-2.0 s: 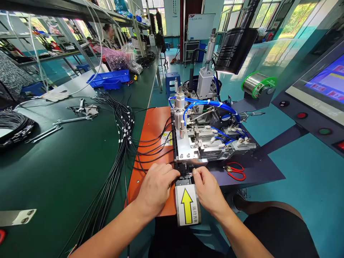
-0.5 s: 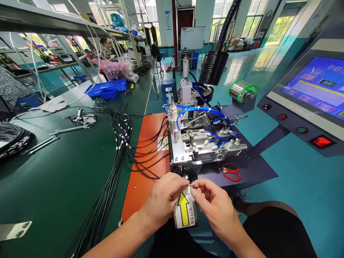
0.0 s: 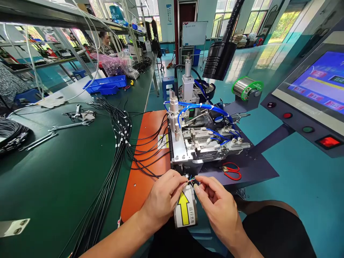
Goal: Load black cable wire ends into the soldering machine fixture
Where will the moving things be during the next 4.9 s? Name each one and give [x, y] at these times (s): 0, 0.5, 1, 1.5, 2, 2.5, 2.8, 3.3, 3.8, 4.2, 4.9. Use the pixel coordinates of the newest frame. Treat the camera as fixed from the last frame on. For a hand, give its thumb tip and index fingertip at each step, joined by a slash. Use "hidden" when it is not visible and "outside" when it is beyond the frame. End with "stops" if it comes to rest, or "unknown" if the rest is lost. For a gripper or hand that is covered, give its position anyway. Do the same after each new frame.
left hand: [185, 186]/[189, 183] [184, 185]/[187, 183] [183, 186]/[186, 184] [184, 188]/[188, 184] [183, 187]/[187, 188] [182, 191]/[189, 192] [182, 189]/[188, 190] [182, 189]/[188, 189] [183, 188]/[186, 187] [182, 188]/[186, 186] [183, 188]/[188, 184]
right hand: [198, 188]/[195, 180] [195, 187]/[191, 187] [193, 187]/[193, 183] [195, 189]/[190, 188] [196, 186]/[192, 189] [194, 186]/[194, 192] [199, 178]/[195, 177] [191, 184]/[192, 192] [192, 181]/[192, 190] [191, 179]/[191, 188] [193, 177]/[193, 187]

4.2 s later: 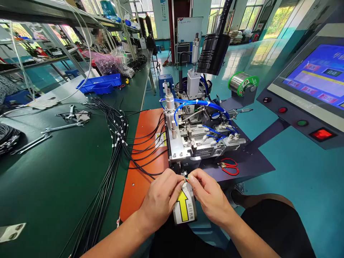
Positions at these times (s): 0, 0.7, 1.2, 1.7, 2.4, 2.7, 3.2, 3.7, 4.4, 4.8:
left hand: [181, 186]/[184, 183] [181, 185]/[186, 181] [176, 181]/[184, 175] stops
right hand: [189, 176]/[189, 185] [191, 174]/[191, 184] [190, 170]/[191, 178] [190, 169]/[190, 176] [190, 170]/[190, 177] [190, 170]/[190, 177] [192, 172]/[189, 180] [188, 174]/[188, 180] [191, 173]/[190, 178] [190, 172]/[188, 172]

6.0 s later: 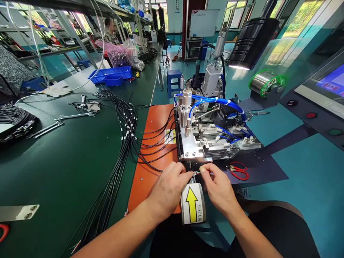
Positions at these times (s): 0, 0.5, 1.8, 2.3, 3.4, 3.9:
black cable with stripped wire ends: [194, 173] [193, 173] [186, 173] [186, 173] [192, 171] [194, 171]
left hand: [188, 179]/[193, 174] [184, 179]/[191, 175] [179, 176]/[183, 176] [178, 176]/[183, 178] [184, 185]/[195, 172] [177, 197]/[195, 172]
right hand: [201, 168]/[200, 173] [199, 169]/[198, 175] [206, 171]/[206, 180] [201, 170]/[199, 176] stops

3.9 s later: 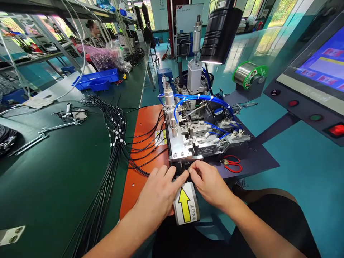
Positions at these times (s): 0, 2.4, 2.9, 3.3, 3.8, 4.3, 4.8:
pair of black cables with metal connectors: hidden hidden hidden [115, 90] [96, 132] [95, 147] [94, 147]
left hand: [171, 199]/[187, 172] [147, 104]/[146, 103] [162, 102]/[159, 106] [116, 91]/[120, 90] [102, 149]/[113, 137] [78, 140]/[101, 142] [82, 137]/[98, 141]

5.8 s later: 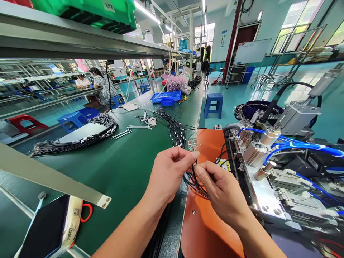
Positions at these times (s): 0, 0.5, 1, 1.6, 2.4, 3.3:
left hand: [201, 154]/[195, 160] [199, 153]/[193, 151] [199, 154]/[192, 155] [199, 155]/[192, 156] stops

